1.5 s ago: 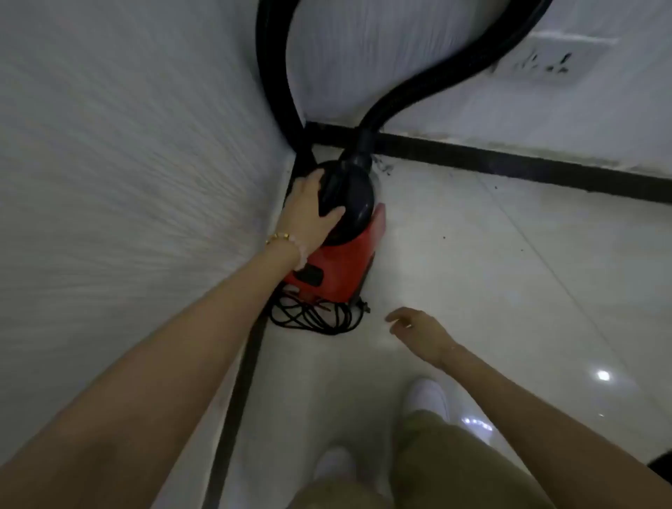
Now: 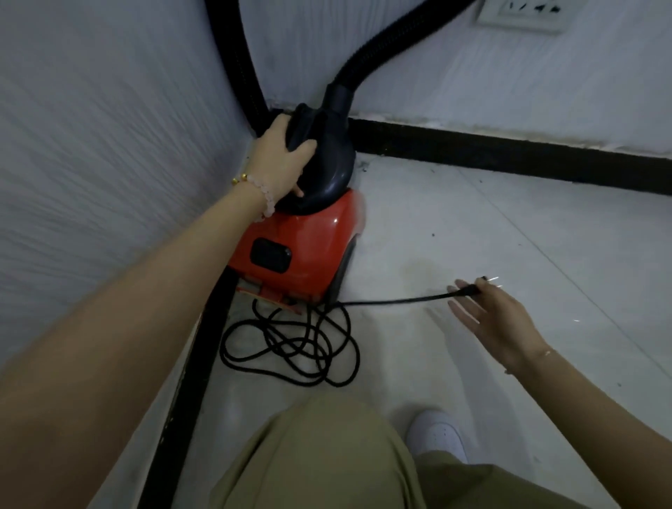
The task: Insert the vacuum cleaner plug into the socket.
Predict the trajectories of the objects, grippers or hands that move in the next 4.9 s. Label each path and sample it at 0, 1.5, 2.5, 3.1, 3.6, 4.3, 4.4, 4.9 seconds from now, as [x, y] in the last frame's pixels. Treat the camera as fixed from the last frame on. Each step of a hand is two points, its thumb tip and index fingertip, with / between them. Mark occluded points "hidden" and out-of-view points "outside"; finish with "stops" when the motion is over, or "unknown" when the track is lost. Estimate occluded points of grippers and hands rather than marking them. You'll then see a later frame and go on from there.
red and black vacuum cleaner: [302, 215] [310, 212] [313, 202] [312, 201] [312, 200] [318, 201] stops
black power plug with cord: [472, 290] [546, 25] [550, 25] [545, 25] [547, 16] stops
right hand: [476, 281]/[472, 285] [539, 35]/[527, 37] [545, 30]/[531, 34] [538, 30]/[526, 35] [545, 21]/[535, 22] [538, 25]/[532, 25] [537, 25]/[532, 23] [540, 19]/[533, 16]

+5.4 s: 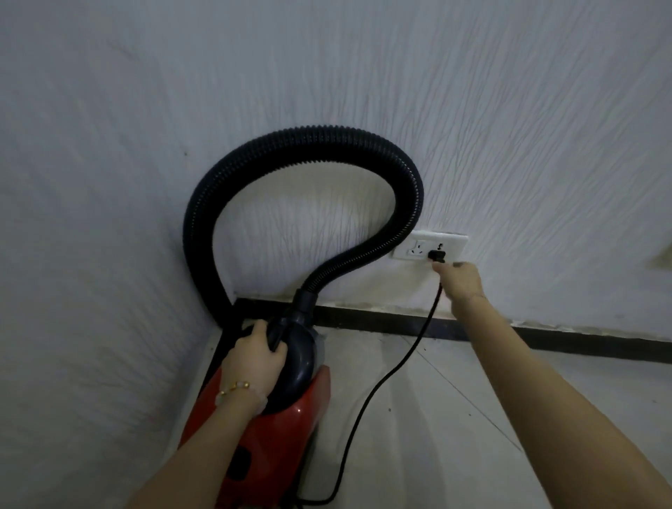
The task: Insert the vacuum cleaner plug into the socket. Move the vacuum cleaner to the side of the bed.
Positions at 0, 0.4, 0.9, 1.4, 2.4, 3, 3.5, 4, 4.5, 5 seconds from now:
red and black vacuum cleaner: [269, 411] [277, 423] [268, 430] [242, 469] hidden hidden hidden hidden hidden outside
black ribbed vacuum hose: [336, 144] [336, 144] [343, 204] [500, 249] hidden hidden hidden hidden hidden hidden
left hand: [277, 336]/[271, 336] [284, 356]/[275, 352] [277, 355]/[269, 361] [276, 419]/[276, 432] unknown
right hand: [435, 261]/[437, 267] [282, 195]/[284, 119] [256, 256]/[280, 233] [519, 142]/[551, 141] unknown

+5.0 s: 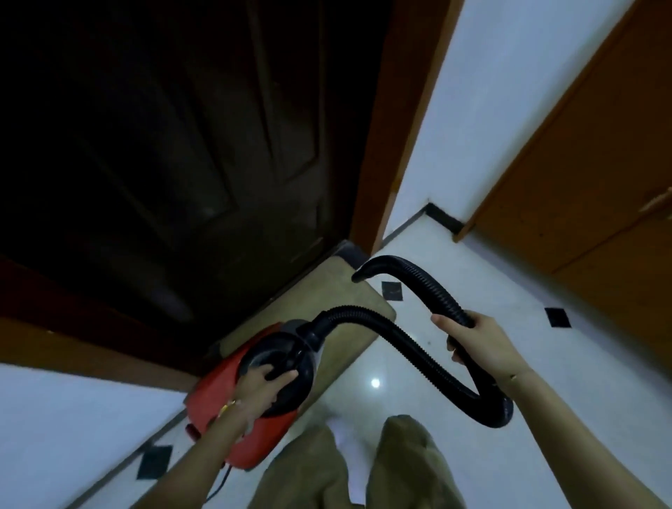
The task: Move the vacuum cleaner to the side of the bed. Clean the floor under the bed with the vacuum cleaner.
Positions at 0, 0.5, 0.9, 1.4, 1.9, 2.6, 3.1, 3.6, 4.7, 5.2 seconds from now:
red and black vacuum cleaner: [257, 390] [331, 448] outside outside outside outside stops
black ribbed vacuum hose: [467, 352] [518, 294] [611, 386] outside outside outside outside outside outside outside
left hand: [293, 374]/[286, 382] [395, 418]/[375, 421] outside outside unknown
right hand: [432, 317]/[437, 326] [481, 290]/[482, 296] [573, 405]/[568, 400] outside outside outside outside outside outside outside

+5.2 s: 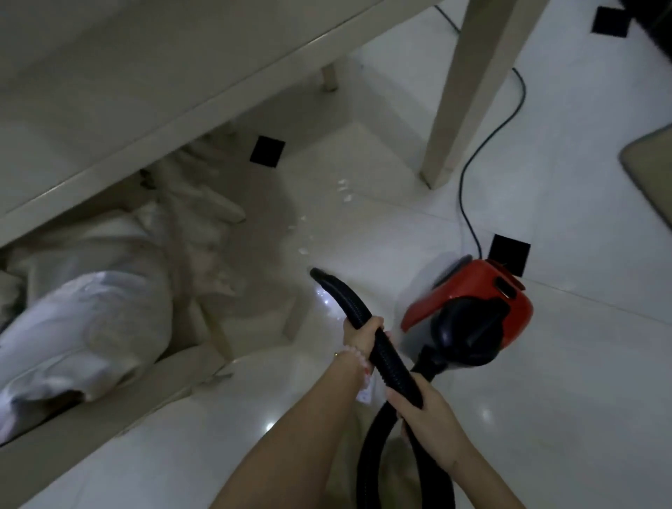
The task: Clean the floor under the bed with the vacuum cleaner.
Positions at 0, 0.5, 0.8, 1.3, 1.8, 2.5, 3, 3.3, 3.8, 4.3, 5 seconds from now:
black ribbed vacuum hose: [394, 373] [377, 356] [362, 344] [374, 342] [356, 342] [349, 346] [326, 338] [336, 315] [353, 313] [349, 328] [376, 324]
left hand: [387, 322]/[376, 318] [370, 313]/[355, 308] [353, 299]/[341, 297] [374, 299]/[364, 290] [343, 300]/[328, 300] [321, 290]/[309, 291] [319, 281]/[309, 280] [333, 258]/[324, 253] [358, 260]/[351, 256] [328, 277]/[316, 280] [392, 285]/[388, 273]
right hand: [383, 391]/[386, 389] [359, 360]/[362, 357] [341, 343]/[346, 343] [355, 344]/[361, 348] [335, 343]/[340, 343] [330, 366]/[335, 366] [306, 332]/[314, 345] [314, 305]/[321, 316] [333, 307]/[337, 322] [325, 321]/[336, 337] [360, 329]/[357, 348]

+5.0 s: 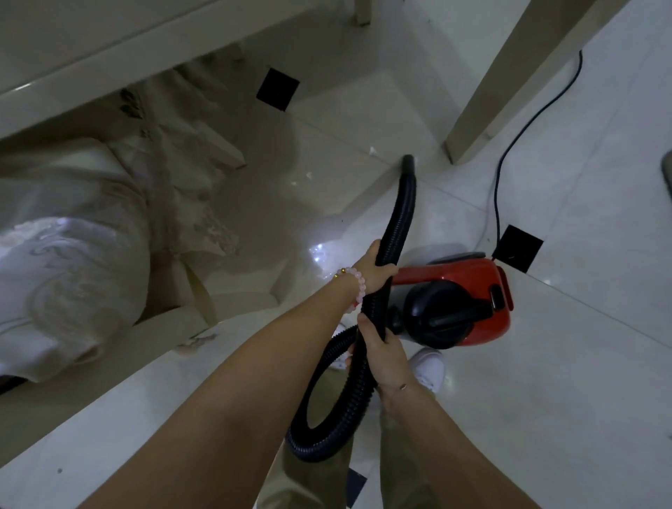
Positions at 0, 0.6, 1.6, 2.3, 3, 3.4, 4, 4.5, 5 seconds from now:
black ribbed vacuum hose: [375, 310] [362, 319] [375, 316] [378, 318] [382, 307] [353, 333] [369, 344] [349, 349] [366, 351]
left hand: [398, 270]/[395, 254] [360, 263]/[340, 252] [381, 262]/[361, 241] [391, 271]/[377, 249] [378, 252]/[355, 235] [334, 287]/[322, 281] [372, 294]/[351, 276] [330, 305]/[308, 301] [368, 303]/[346, 286]
right hand: [357, 314]/[351, 334] [345, 317]/[345, 331] [360, 308]/[360, 330] [365, 313]/[360, 334] [367, 293]/[371, 314] [339, 330]/[344, 346] [355, 344]/[354, 364] [333, 353]/[340, 368] [352, 355]/[347, 372]

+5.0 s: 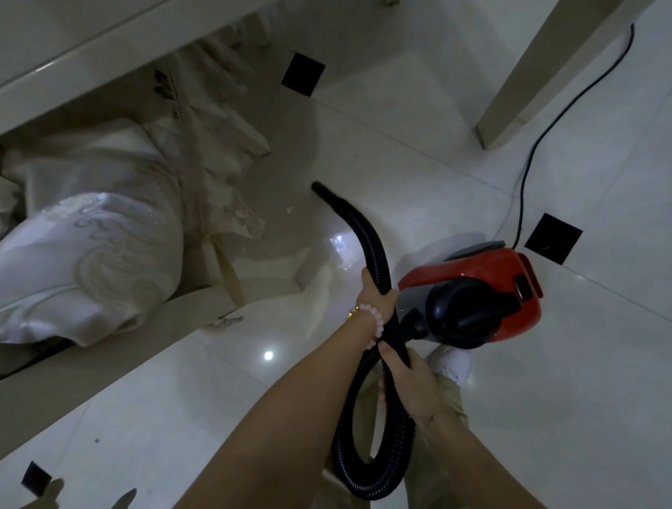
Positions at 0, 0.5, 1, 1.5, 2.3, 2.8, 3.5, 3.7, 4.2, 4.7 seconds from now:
black ribbed vacuum hose: [393, 338] [379, 367] [373, 361] [383, 347] [375, 281] [353, 229] [348, 198] [353, 205] [343, 199] [338, 199]
left hand: [395, 290]/[372, 272] [366, 316]/[346, 308] [347, 316]/[338, 317] [374, 297]/[352, 286] [369, 217]/[347, 202] [328, 172]/[315, 166] [353, 142]/[344, 144] [368, 151]/[364, 163] [343, 139]/[340, 140] [333, 141]/[318, 145]
right hand: [379, 341]/[373, 358] [367, 371]/[369, 380] [360, 365]/[363, 381] [368, 345]/[371, 361] [358, 259]/[361, 274] [331, 195]/[332, 217] [344, 164]/[336, 168] [352, 170]/[345, 172] [333, 162]/[327, 167] [329, 167]/[328, 173]

